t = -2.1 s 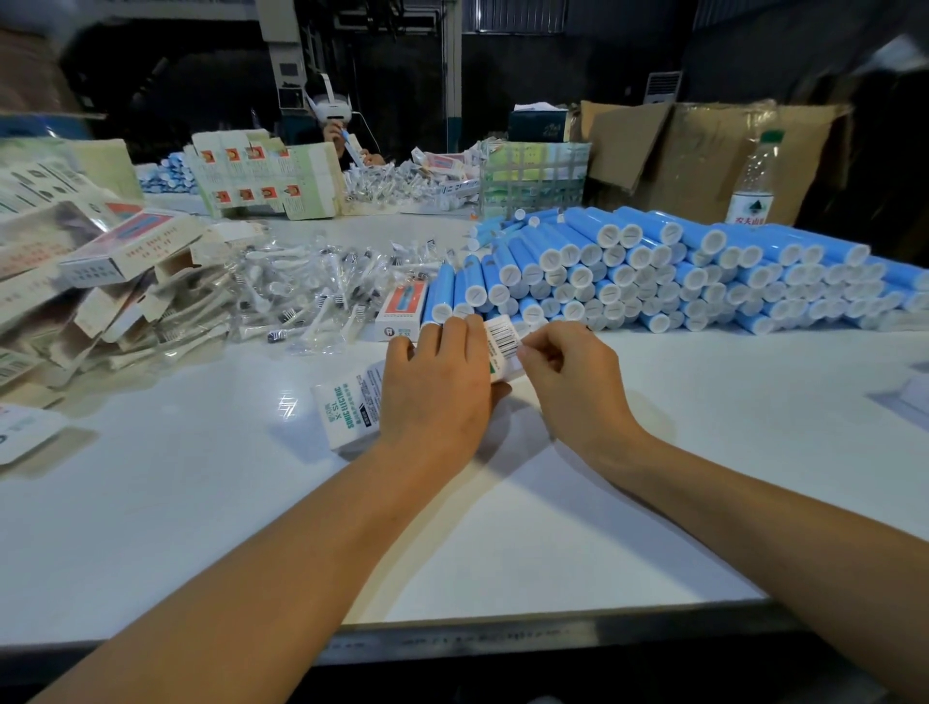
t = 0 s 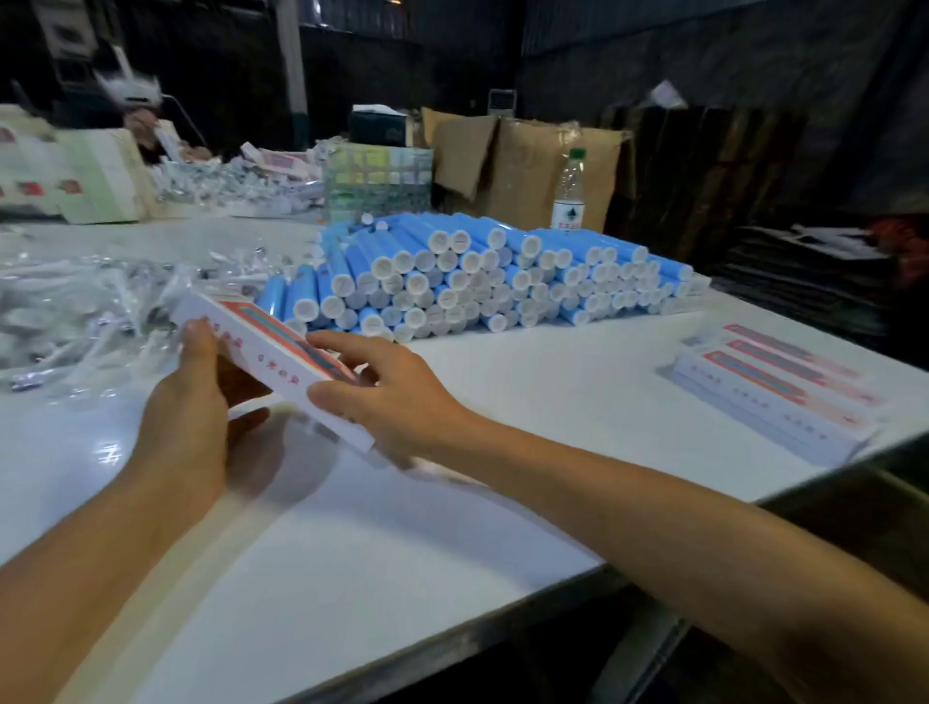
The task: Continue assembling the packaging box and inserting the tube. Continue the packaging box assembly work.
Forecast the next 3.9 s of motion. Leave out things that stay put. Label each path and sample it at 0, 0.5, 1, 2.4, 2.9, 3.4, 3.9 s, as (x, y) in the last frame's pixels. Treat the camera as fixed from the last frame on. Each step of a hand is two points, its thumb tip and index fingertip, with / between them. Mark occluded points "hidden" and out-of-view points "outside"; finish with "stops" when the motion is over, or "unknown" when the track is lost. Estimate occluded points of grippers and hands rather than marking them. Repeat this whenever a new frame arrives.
white and red toothbrush box: (276, 363) (715, 372) (763, 381) hidden hidden hidden (677, 380)
white and red toothbrush box: hidden hidden hidden outside outside (310, 410) (318, 326)
right hand: (311, 384)/(301, 329) (681, 390)/(674, 350) (692, 349)/(687, 321) (323, 411)/(330, 420) (305, 407)/(286, 420) (244, 422)/(261, 296) (355, 342)/(342, 327)

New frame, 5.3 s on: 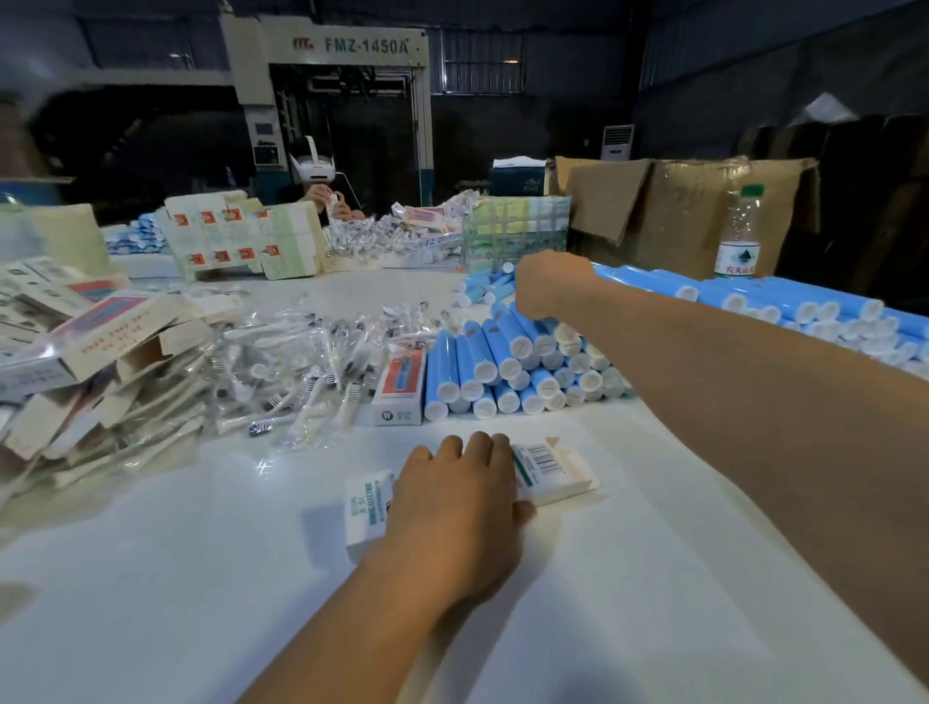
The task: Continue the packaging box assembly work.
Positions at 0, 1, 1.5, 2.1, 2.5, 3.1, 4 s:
white and red toothbrush box: (464, 491) (489, 455) (485, 457) (483, 495) (485, 493) (488, 490) (500, 466)
brush head in clear wrapper: hidden hidden hidden hidden hidden (484, 270) (628, 406)
left hand: (535, 485)/(508, 435) (555, 462)/(506, 387) (560, 464)/(506, 381) (543, 499)/(509, 438) unknown
right hand: (537, 291)/(538, 300) (639, 372)/(706, 317) (644, 364)/(613, 405) (422, 347)/(411, 360) (287, 408)/(286, 417) (482, 255)/(485, 185) (650, 376)/(676, 387)

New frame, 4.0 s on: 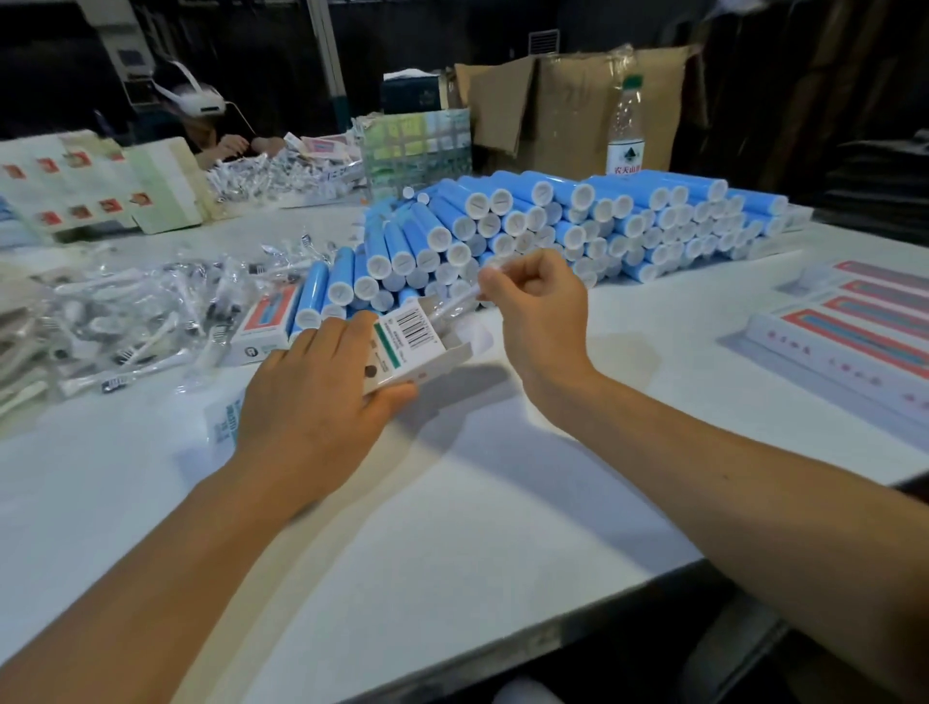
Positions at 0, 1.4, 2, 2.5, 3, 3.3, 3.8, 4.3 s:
white and red toothbrush box: (341, 377) (339, 388) (340, 381) (332, 390) (333, 385) (336, 384) (323, 387) (321, 388)
left hand: (409, 373)/(364, 306) (400, 396)/(352, 336) (407, 372)/(361, 306) (390, 394)/(349, 335) (398, 395)/(352, 330) (398, 398)/(352, 330) (393, 384)/(340, 319) (400, 363)/(341, 293)
right hand: (481, 270)/(500, 277) (428, 328)/(407, 338) (420, 339)/(413, 322) (425, 319)/(393, 328) (433, 331)/(403, 329) (445, 338)/(398, 320) (427, 327)/(421, 334) (424, 325)/(430, 342)

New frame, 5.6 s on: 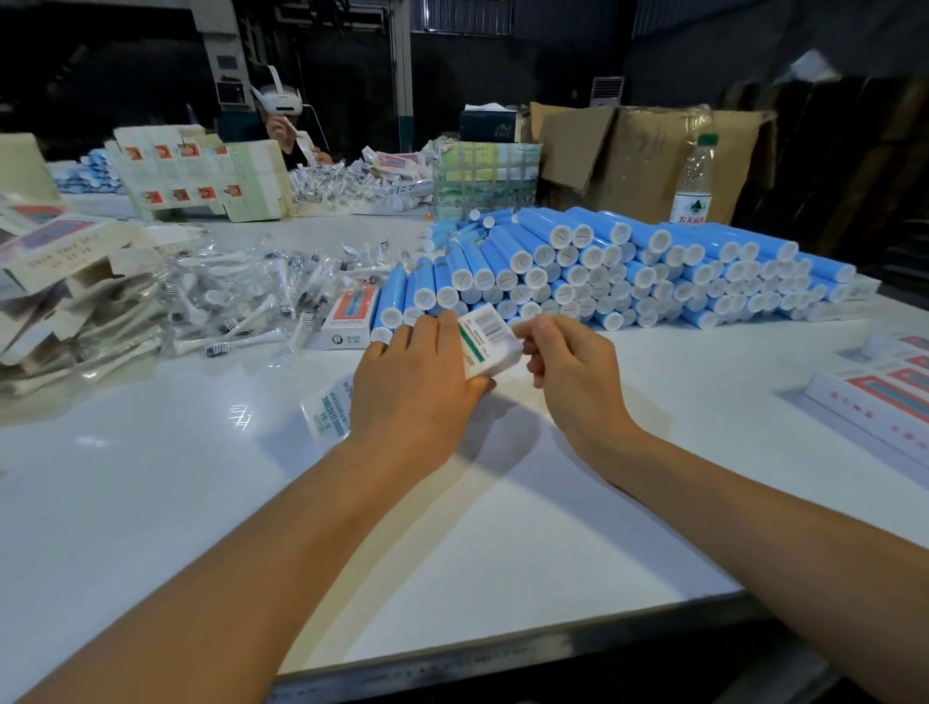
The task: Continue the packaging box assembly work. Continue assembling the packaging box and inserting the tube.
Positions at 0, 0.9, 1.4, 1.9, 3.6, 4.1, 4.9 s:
white and red toothbrush box: (414, 376) (442, 318) (844, 404) (901, 440) hidden hidden (857, 418)
left hand: (489, 356)/(446, 292) (421, 310)/(438, 317) unknown
right hand: (538, 319)/(513, 334) (471, 359)/(475, 300) (892, 442)/(884, 387) (837, 392)/(826, 359) unknown

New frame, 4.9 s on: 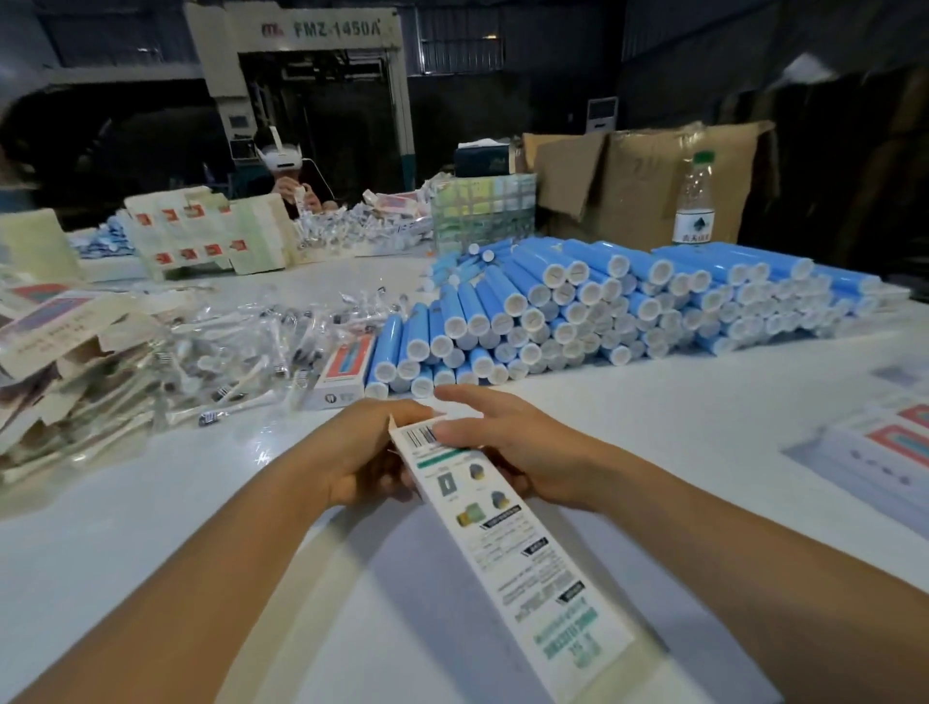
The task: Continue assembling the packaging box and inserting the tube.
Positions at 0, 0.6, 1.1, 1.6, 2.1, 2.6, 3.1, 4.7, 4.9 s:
white and red toothbrush box: (508, 549) (442, 405) (395, 437) (390, 441) (401, 436) (421, 424) (419, 417) (409, 438) (422, 428)
blue tube with white cap: hidden hidden hidden hidden (411, 274) (560, 341) (521, 360) hidden hidden
brush head in clear wrapper: hidden hidden hidden hidden hidden hidden hidden (450, 283) (546, 360)
left hand: (434, 423)/(441, 443) (482, 465)/(423, 362) (433, 442)/(415, 391) (432, 438)/(415, 384) (438, 445)/(421, 392) (457, 428)/(430, 359) (460, 423)/(430, 358) (450, 447)/(435, 385) (465, 430)/(443, 365)
right hand: (433, 428)/(433, 389) (478, 384)/(487, 395) (461, 323)/(463, 316) (406, 325)/(404, 340) (427, 312)/(447, 307) (532, 337)/(585, 300) (555, 328)/(546, 333) (455, 273)/(445, 234) (573, 342)/(573, 325)

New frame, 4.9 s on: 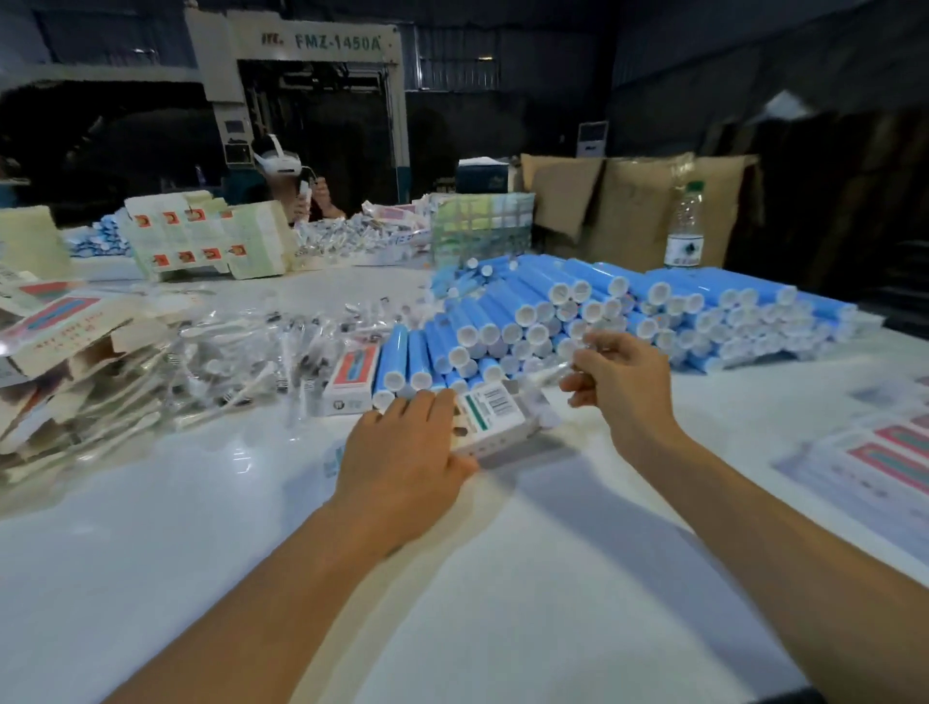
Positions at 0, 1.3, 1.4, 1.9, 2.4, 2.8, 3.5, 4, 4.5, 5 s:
right hand: (577, 356)/(577, 340) (528, 349)/(511, 380) (542, 354)/(527, 379) (505, 402)/(506, 378) (511, 399)/(506, 432) (498, 395)/(504, 394) (516, 385)/(494, 395) (523, 396)/(502, 389) (518, 394)/(488, 386) (517, 390)/(501, 360)

